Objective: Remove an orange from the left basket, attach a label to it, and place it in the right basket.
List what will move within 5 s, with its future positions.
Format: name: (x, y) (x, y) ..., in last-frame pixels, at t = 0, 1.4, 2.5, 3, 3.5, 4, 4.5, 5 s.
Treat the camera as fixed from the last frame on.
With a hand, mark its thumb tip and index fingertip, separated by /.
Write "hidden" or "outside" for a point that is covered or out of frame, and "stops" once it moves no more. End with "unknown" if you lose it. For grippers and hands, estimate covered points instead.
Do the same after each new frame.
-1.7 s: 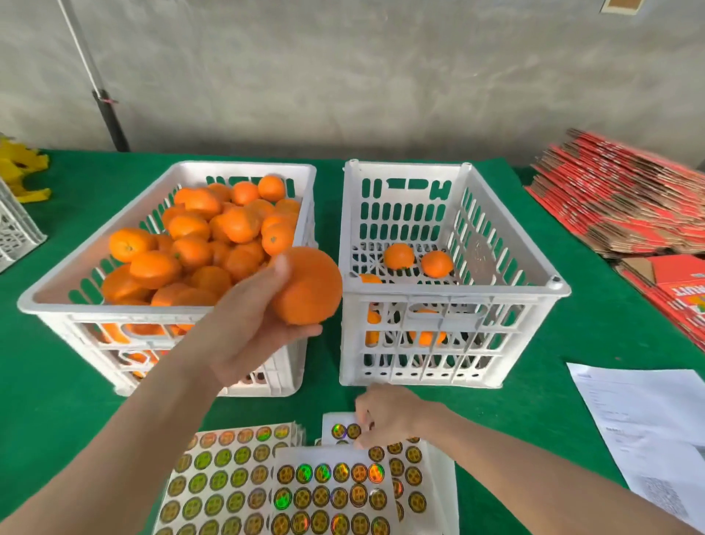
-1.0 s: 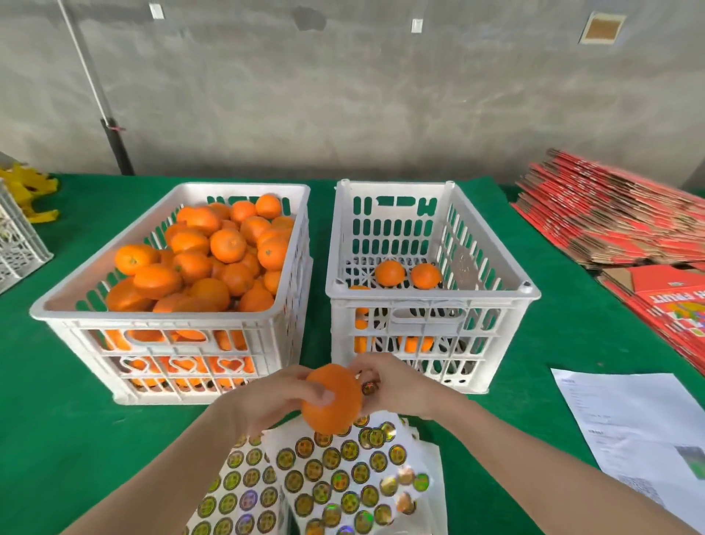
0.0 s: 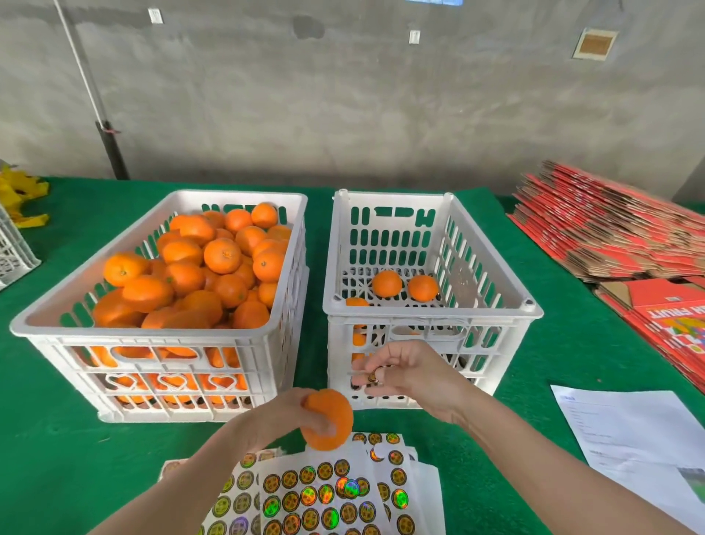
orange: (327, 419) (346, 336) (360, 243) (418, 317) (418, 301) stops
orange: (270, 265) (270, 265) (270, 265) (270, 265) (262, 244) (266, 293) (323, 420) (311, 386)
sheet of round holographic stickers: (319, 502) (319, 502) (319, 502) (319, 502) (319, 502) (328, 510) (336, 490) (335, 465)
round holographic sticker: (372, 378) (361, 345) (368, 241) hidden hidden hidden hidden hidden
left hand: (342, 431)/(341, 414) (348, 327)/(357, 310) (264, 249)/(274, 243) (258, 292)/(257, 274) (276, 253)/(257, 224) (283, 322)/(280, 267) (332, 428)/(334, 427) (323, 391)/(331, 377)
right hand: (376, 378)/(362, 375) (358, 337)/(358, 302) (347, 265)/(350, 225) (401, 303)/(381, 283) (314, 275)/(306, 274) (340, 450)/(345, 445) (338, 430)/(345, 429) (355, 423)/(342, 409)

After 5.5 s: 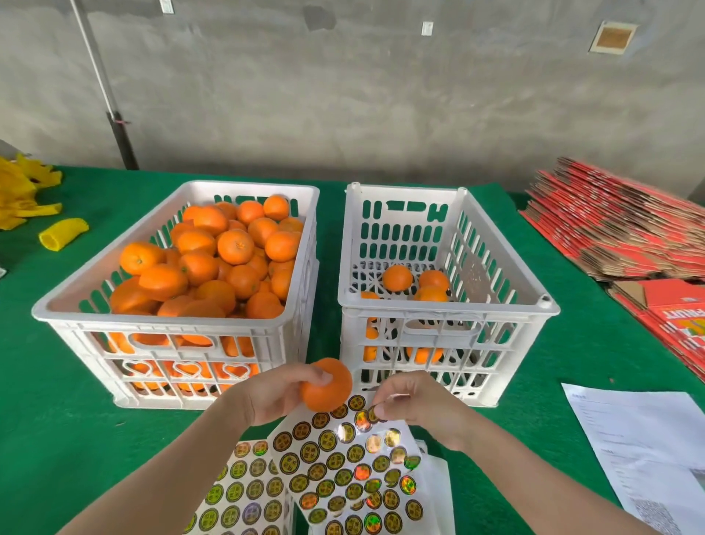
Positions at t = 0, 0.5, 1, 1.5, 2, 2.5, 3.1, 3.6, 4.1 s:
orange: (326, 384) (338, 411) (347, 343) (354, 339) (358, 334) (348, 303) (354, 236) (402, 286) (393, 299)
sheet of round holographic stickers: (342, 454) (335, 481) (335, 481) (335, 481) (335, 481) (335, 481) (335, 481) hidden hidden
round holographic sticker: (363, 420) (391, 400) (376, 348) (371, 346) (375, 343) (357, 315) hidden hidden hidden
round holographic sticker: (374, 415) (398, 409) (393, 359) (389, 357) (394, 336) (399, 316) hidden hidden hidden
left hand: (338, 391)/(344, 374) (352, 421)/(352, 403) (354, 356)/(361, 326) (359, 334)/(372, 324) (377, 340)/(379, 321) (362, 324)/(355, 285) (357, 240)/(359, 226) (252, 214)/(258, 209) (279, 254)/(281, 227)
right hand: (371, 413)/(373, 409) (389, 401)/(388, 398) (375, 345)/(377, 341) (369, 341)/(368, 337) (370, 331)/(371, 330) (390, 309)/(392, 300) (341, 233)/(337, 200) (408, 295)/(401, 285) (387, 235)/(381, 219)

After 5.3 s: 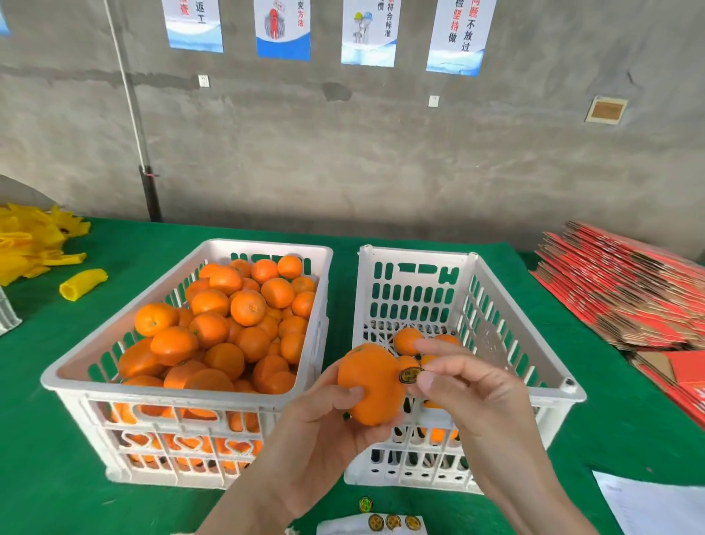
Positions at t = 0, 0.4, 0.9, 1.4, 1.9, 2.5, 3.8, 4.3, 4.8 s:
orange: (371, 385) (362, 391) (362, 389) (376, 329) (433, 365) hidden (439, 371) stops
orange: hidden hidden hidden hidden hidden (241, 303) (310, 496) (313, 481) (302, 472)
sheet of round holographic stickers: hidden hidden hidden hidden hidden hidden outside outside (374, 531)
round holographic sticker: (411, 375) (380, 394) (376, 393) (396, 330) hidden hidden hidden hidden hidden
left hand: (375, 410)/(392, 361) (369, 389)/(384, 362) (370, 390)/(378, 357) (345, 309)/(367, 310) (243, 313)/(257, 300) (254, 319)/(230, 288) (330, 525)/(316, 475) (319, 492)/(323, 467) (298, 477)/(317, 444)
right hand: (420, 390)/(413, 379) (378, 392)/(381, 407) (373, 387)/(404, 355) (349, 354)/(361, 293) (443, 387)/(439, 382) (364, 313)/(353, 299) (362, 527)/outside (394, 492)/(398, 501) (414, 493)/(406, 491)

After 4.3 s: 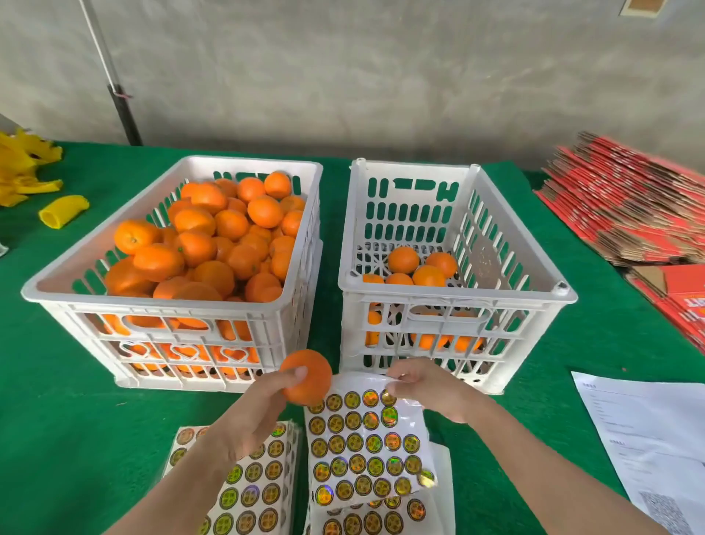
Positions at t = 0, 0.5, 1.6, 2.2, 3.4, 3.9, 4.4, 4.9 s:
orange: (305, 376) (294, 369) (286, 375) (301, 353) (309, 352) (323, 377) (329, 361) (332, 321)
sheet of round holographic stickers: (366, 441) (364, 416) (372, 423) (340, 429) (335, 437) (343, 454) stops
round holographic sticker: hidden hidden hidden hidden (349, 382) (362, 340) (364, 349) (374, 312)
left hand: (309, 383)/(316, 367) (287, 370)/(310, 347) (275, 381)/(303, 349) (299, 345)/(330, 335) (307, 346)/(335, 339) (325, 374)/(342, 362) (343, 405)/(347, 345) (338, 338)/(352, 296)
right hand: (383, 386)/(387, 394) (402, 387)/(395, 386) (383, 373)/(378, 352) (367, 339)/(357, 348) (345, 372)/(345, 371) (366, 345)/(364, 342) (363, 350)/(362, 350) (375, 314)/(371, 315)

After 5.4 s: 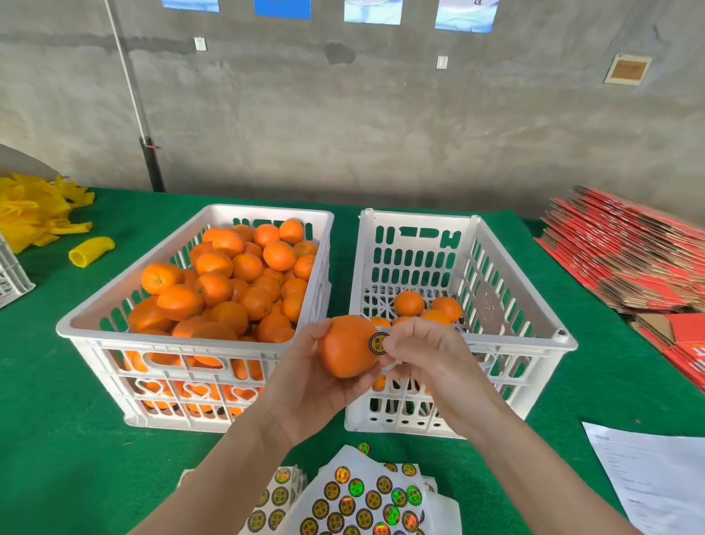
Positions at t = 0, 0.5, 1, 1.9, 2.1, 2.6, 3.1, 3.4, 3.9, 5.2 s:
orange: (349, 346) (353, 354) (349, 357) (434, 314) (443, 351) stops
sheet of round holographic stickers: (355, 504) (355, 504) (355, 504) (355, 504) (355, 504) (352, 523) (343, 518) (323, 497) (317, 513) (349, 501)
round holographic sticker: hidden hidden hidden hidden hidden hidden hidden (395, 460) (391, 454) (294, 266)
left hand: (341, 325)/(364, 329) (352, 324)/(365, 329) (348, 329)/(359, 332) (291, 297)/(294, 284) (293, 301)/(295, 291) (299, 351)/(299, 332) (347, 460)/(341, 455) (329, 438)/(324, 436) (332, 455)/(327, 452) (243, 259)/(256, 263)
right hand: (374, 342)/(380, 353) (381, 337)/(377, 349) (360, 338)/(356, 328) (426, 337)/(420, 323) (400, 274)/(399, 258) (365, 451)/(380, 457) (349, 445)/(354, 447) (385, 452)/(386, 444) (391, 450)/(388, 446) (297, 288)/(295, 264)

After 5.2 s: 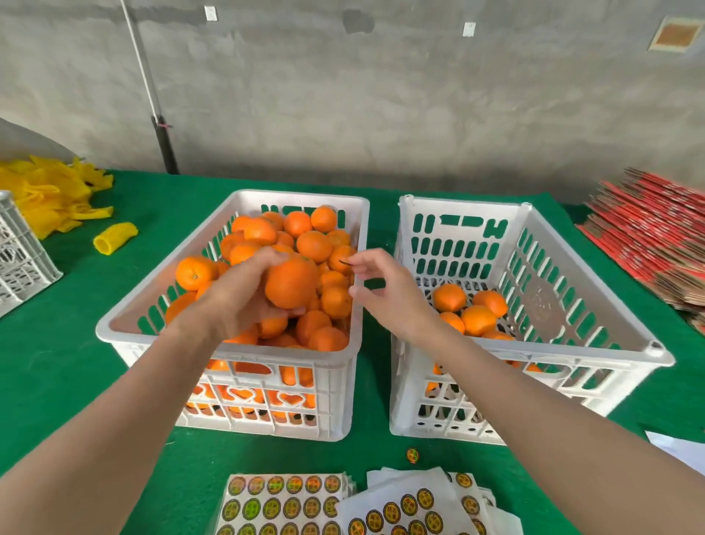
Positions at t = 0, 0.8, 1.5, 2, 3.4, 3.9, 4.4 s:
orange: (291, 282) (392, 321) (409, 326) (408, 315) (490, 344) stops
orange: (270, 322) (270, 322) (270, 322) (270, 322) (269, 315) (342, 296) (432, 462)
sheet of round holographic stickers: (402, 511) (402, 511) (402, 511) (402, 511) (402, 511) outside outside
round holographic sticker: (346, 261) (426, 339) (440, 332) (438, 321) hidden hidden hidden
left hand: (290, 254)/(301, 256) (401, 306)/(417, 300) (426, 312)/(436, 304) (422, 298)/(432, 291) (270, 297)/(279, 273) (342, 301)/(340, 252) (447, 452)/(433, 436)
right hand: (349, 286)/(346, 258) (428, 329)/(415, 328) (441, 320)/(439, 327) (398, 342)/(420, 279) (376, 281)/(367, 291) (431, 457)/(441, 467) (432, 473)/(423, 453)

